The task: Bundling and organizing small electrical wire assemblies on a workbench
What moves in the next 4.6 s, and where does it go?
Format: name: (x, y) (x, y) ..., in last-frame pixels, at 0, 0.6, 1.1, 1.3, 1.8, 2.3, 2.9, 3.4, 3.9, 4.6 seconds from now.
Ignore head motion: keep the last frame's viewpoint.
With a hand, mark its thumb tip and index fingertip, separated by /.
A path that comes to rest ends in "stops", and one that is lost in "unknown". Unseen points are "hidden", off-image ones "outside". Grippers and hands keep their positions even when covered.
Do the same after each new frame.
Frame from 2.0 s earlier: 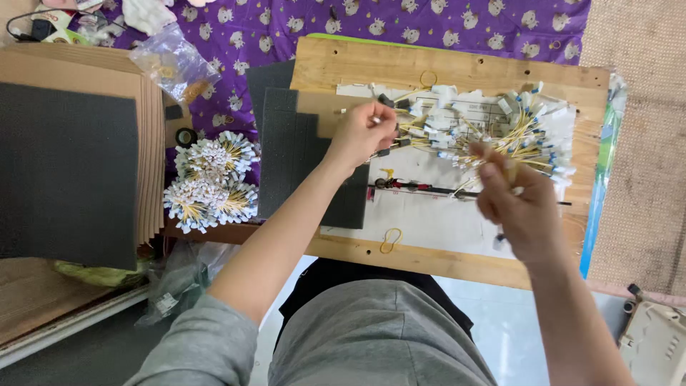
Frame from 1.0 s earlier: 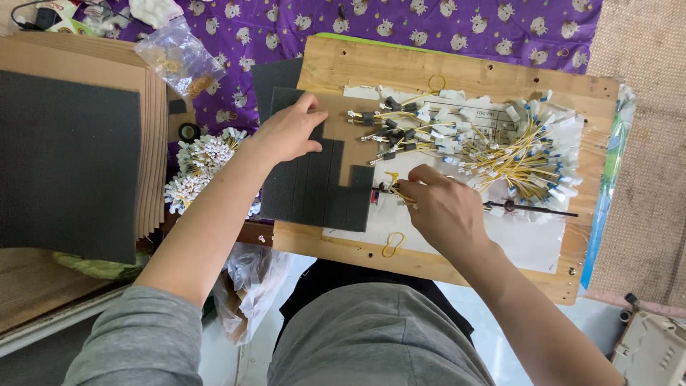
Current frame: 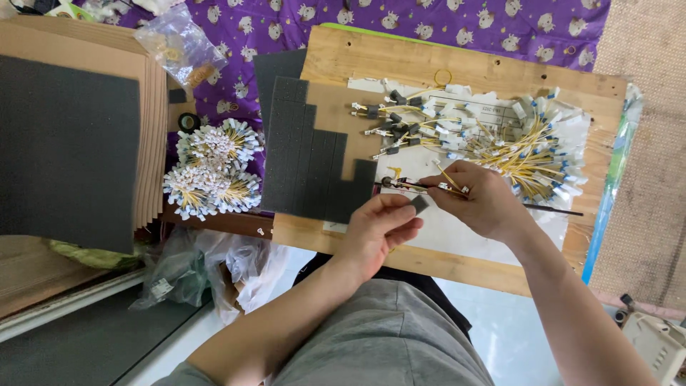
yellow wire with white connectors: (416, 187) (419, 187) (422, 188) (429, 192) (433, 201) (427, 202) (402, 123) hidden hidden hidden
small dark foam strip: (419, 204) (418, 192) (417, 192) (425, 180) (429, 200) (425, 202) (398, 123) hidden hidden hidden
small dark foam strip: hidden hidden hidden hidden hidden hidden hidden hidden (293, 96) (415, 196)
left hand: (413, 211)/(408, 202) (419, 195)/(408, 195) (414, 201)/(414, 221) (400, 174)/(440, 194) (435, 213)/(427, 168) (423, 224)/(416, 162) (396, 120)/(394, 114) (297, 115)/(308, 89) (303, 114)/(289, 93) (418, 207)/(405, 210)
right hand: (432, 194)/(425, 185) (433, 193)/(425, 183) (435, 196)/(435, 187) (442, 202)/(448, 190) (446, 209)/(452, 203) (443, 211)/(441, 207) (483, 194)/(495, 153) (427, 200)/(421, 177) (422, 201)/(418, 189) (432, 196)/(430, 186)

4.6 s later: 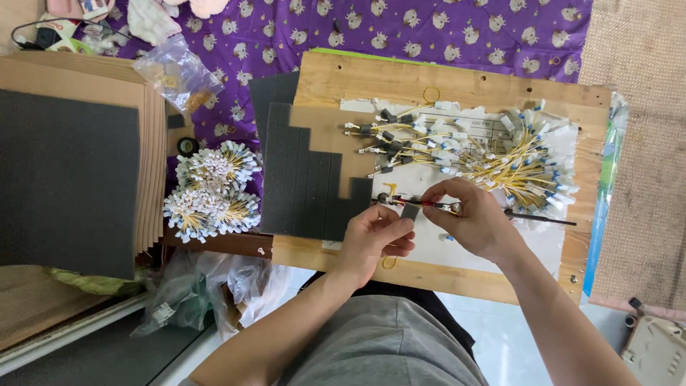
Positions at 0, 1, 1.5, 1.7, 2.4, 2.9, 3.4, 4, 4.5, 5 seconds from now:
dark foam sheet on brown backing: (317, 173) (317, 173) (317, 173) (317, 173) (317, 173) (317, 173) (317, 173) (317, 173) (317, 173) (325, 186)
yellow wire with white connectors: (418, 203) (424, 203) (427, 215) (423, 210) (423, 221) (390, 139) hidden hidden hidden hidden
yellow wire with white connectors: hidden hidden hidden hidden hidden hidden (430, 199) (413, 202) stops
small dark foam strip: (409, 212) (419, 202) (420, 222) (418, 216) (420, 220) (388, 139) hidden hidden hidden hidden
left hand: (413, 223)/(401, 226) (386, 188)/(433, 211) (416, 217)/(430, 203) (420, 226)/(426, 196) (427, 239)/(420, 174) (394, 144)/(389, 135) (427, 197)/(434, 193) (339, 173)/(348, 164) (283, 135)/(289, 110) (294, 140)/(303, 120)
right hand: (426, 212)/(424, 202) (435, 208)/(438, 207) (437, 217)/(440, 220) (437, 214)/(439, 218) (440, 227)/(436, 222) (507, 185)/(500, 168) (426, 213)/(410, 184) (428, 215)/(432, 205) (427, 209)/(439, 184) (436, 216)/(442, 208)

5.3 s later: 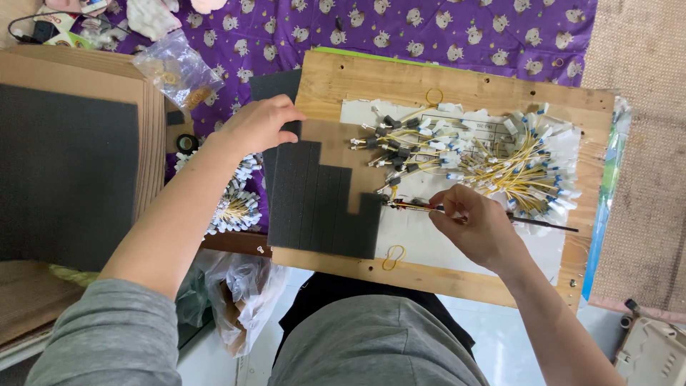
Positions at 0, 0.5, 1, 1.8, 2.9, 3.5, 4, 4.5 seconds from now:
small dark foam strip: hidden (283, 128) (411, 226) (416, 214) (414, 211) (415, 210) (413, 210) (422, 194)
left hand: (292, 142)/(302, 121) (292, 139)/(274, 124) (410, 237)/(401, 235) (421, 222)/(409, 230) (420, 216)/(408, 228) (421, 215)/(410, 227) (422, 209)/(406, 224) (383, 185)/(427, 199)
right hand: (436, 219)/(449, 219) (437, 219)/(441, 211) (432, 214)/(423, 208) (432, 215)/(423, 208) (431, 213)/(423, 207) (432, 212)/(422, 206) (431, 214)/(423, 208) (440, 218)/(441, 211)

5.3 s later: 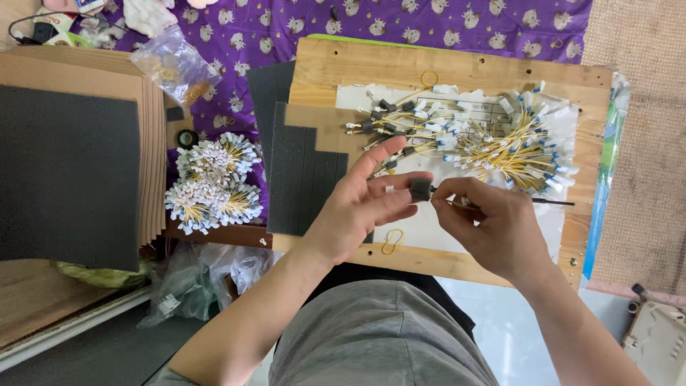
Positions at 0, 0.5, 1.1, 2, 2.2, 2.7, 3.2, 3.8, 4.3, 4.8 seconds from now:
yellow rubber band: (391, 241) (391, 241) (391, 241) (391, 241) (395, 231) (402, 210) (423, 227) stops
yellow wire with white connectors: (426, 190) (422, 217) (405, 146) (393, 85) stops
yellow wire with white connectors: hidden hidden (462, 193) (379, 241) (396, 256) (418, 229) (406, 185) (411, 185) (415, 185) (420, 187)
small dark foam strip: (420, 190) (417, 217) hidden hidden hidden hidden hidden hidden hidden hidden
small dark foam strip: hidden hidden hidden hidden hidden (267, 125) (304, 135) (411, 198) (408, 198) (414, 187)
left hand: (408, 197)/(403, 142) (423, 220)/(432, 187) (420, 143)/(420, 134) (288, 141)/(293, 103) (288, 140)/(288, 109) (286, 142)/(257, 116) (314, 147)/(300, 144) (414, 201)/(405, 208) (414, 188)/(402, 202) (392, 186)/(425, 204)
right hand: (439, 203)/(441, 202) (432, 221)/(426, 220) (476, 187)/(465, 169) (384, 223)/(392, 224) (392, 223)/(398, 228) (413, 228)/(414, 226) (414, 188)/(409, 183) (429, 193)/(417, 185) (430, 195)/(417, 185) (430, 189)/(432, 186)

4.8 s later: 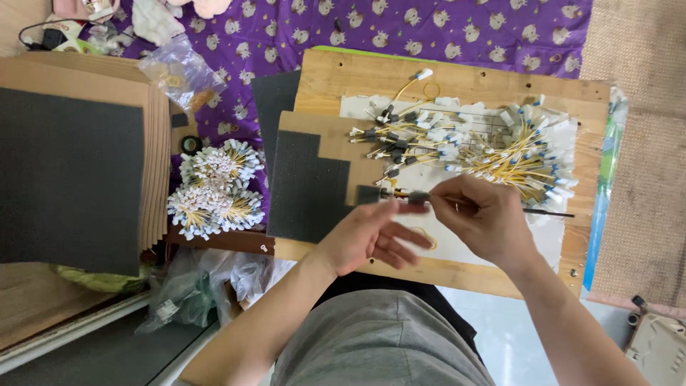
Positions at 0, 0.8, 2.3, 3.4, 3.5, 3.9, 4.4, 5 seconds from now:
yellow wire with white connectors: hidden hidden (548, 92) (417, 196) (418, 196) (417, 196) (418, 196) (426, 195)
small dark foam strip: hidden hidden hidden (385, 206) (404, 214) (412, 209) (413, 204) (431, 181)
left hand: (396, 197)/(427, 215) (390, 177)/(407, 161) (338, 178)/(353, 152) (376, 212)/(374, 198) (397, 224)/(393, 213) (406, 220)/(401, 216) (418, 199)/(406, 206) (387, 169)/(428, 184)
right hand: (433, 200)/(434, 197) (442, 210)/(433, 213) (551, 112)/(547, 105) (422, 203)/(429, 193) (418, 203)/(424, 195) (420, 205)/(420, 193) (424, 207)/(421, 194) (436, 205)/(445, 201)

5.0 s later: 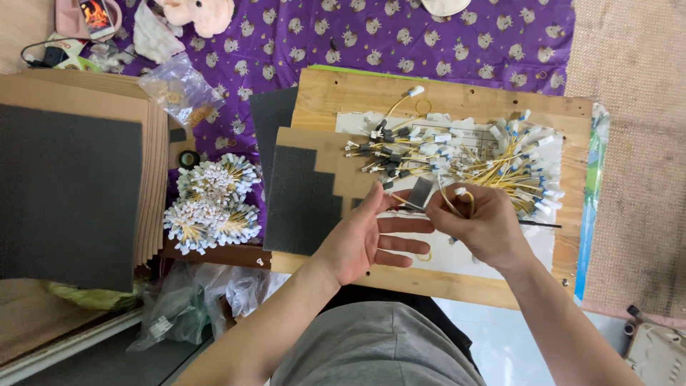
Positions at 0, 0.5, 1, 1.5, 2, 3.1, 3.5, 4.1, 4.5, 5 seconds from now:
yellow wire with white connectors: (416, 207) (424, 215) (422, 208) (419, 220) (394, 132) hidden hidden hidden hidden hidden
yellow wire with white connectors: hidden hidden hidden hidden (475, 205) (538, 126) (422, 200) (405, 208) stops
small dark foam strip: (420, 193) (419, 213) (418, 207) (414, 220) hidden hidden hidden hidden hidden hidden
small dark foam strip: hidden hidden hidden hidden hidden hidden (299, 166) (373, 214) (401, 220) (403, 216)
left hand: (377, 182)/(417, 196) (428, 226)/(420, 194) (410, 229)/(408, 162) (425, 224)/(427, 192) (394, 135)/(388, 121) (303, 176)/(318, 146) (305, 176)/(294, 161) (367, 222)/(366, 211) (396, 228)/(393, 226) (406, 212)/(397, 217)
right hand: (425, 216)/(434, 213) (433, 220)/(443, 223) (428, 210)/(439, 220) (427, 219)/(431, 226) (472, 178)/(464, 179) (531, 139)/(559, 100) (423, 209)/(418, 201) (413, 215)/(407, 202) stops

